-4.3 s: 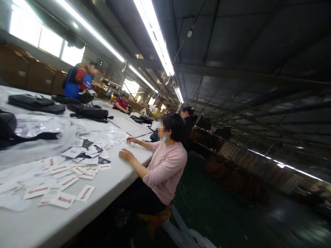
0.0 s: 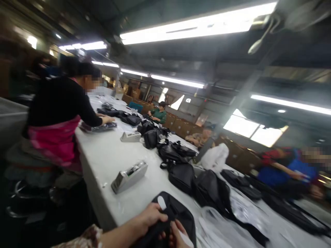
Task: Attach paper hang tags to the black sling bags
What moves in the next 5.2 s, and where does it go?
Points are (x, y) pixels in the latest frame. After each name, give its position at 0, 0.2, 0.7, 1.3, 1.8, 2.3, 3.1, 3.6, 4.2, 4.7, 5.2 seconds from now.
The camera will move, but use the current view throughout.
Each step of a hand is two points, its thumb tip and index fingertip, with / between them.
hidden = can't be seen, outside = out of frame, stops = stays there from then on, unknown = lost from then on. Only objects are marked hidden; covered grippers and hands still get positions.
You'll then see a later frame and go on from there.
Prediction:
black sling bag: (168, 226) outside outside (164, 236) (161, 240) (161, 242) outside outside outside outside outside
white paper wrapping strip: (173, 224) (173, 229) (174, 228) (164, 207) (163, 206) (166, 210) (164, 214) (164, 219) stops
left hand: (171, 218)/(171, 217) (167, 225)/(170, 224) (167, 226)/(170, 228) (162, 204)/(162, 214) (161, 205)/(163, 209) (164, 208)/(164, 213) (163, 204)/(160, 209) (158, 205)/(156, 204) (157, 218)/(155, 212) (154, 220)/(154, 212) (158, 203)/(156, 199)
right hand: (172, 222)/(176, 224) (177, 234)/(181, 231) (179, 231)/(176, 227) (166, 212)/(164, 212) (164, 209)/(163, 217) (166, 212)/(163, 214) (167, 220)/(163, 220) outside/(193, 239) outside outside outside

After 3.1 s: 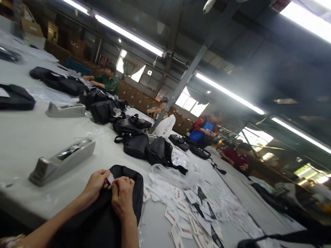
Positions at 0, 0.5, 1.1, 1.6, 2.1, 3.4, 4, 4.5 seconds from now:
black sling bag: (103, 214) (105, 220) (105, 215) (106, 216) (105, 216) (104, 204) (103, 212) (99, 218)
paper hang tag with string: hidden hidden (169, 217) (166, 238) (158, 237) hidden hidden (125, 188)
left hand: (112, 171)/(110, 176) (108, 174)/(106, 173) (106, 185)/(105, 180) (103, 187)/(105, 180) (104, 173)/(104, 169) unknown
right hand: (116, 184)/(111, 185) (140, 194)/(140, 187) (166, 195)/(164, 195) (195, 181)/(196, 178) (183, 178)/(184, 175) (129, 179)/(125, 181) (132, 189)/(128, 185) (122, 189)/(132, 180)

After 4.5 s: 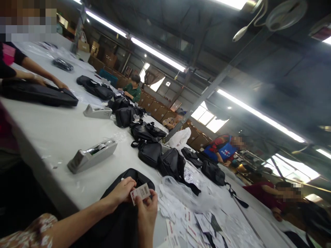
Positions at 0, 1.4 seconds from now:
black sling bag: (116, 217) (115, 197)
left hand: (136, 182)/(135, 184) (139, 169)/(137, 171)
right hand: (138, 194)/(146, 188) (136, 181)/(136, 182)

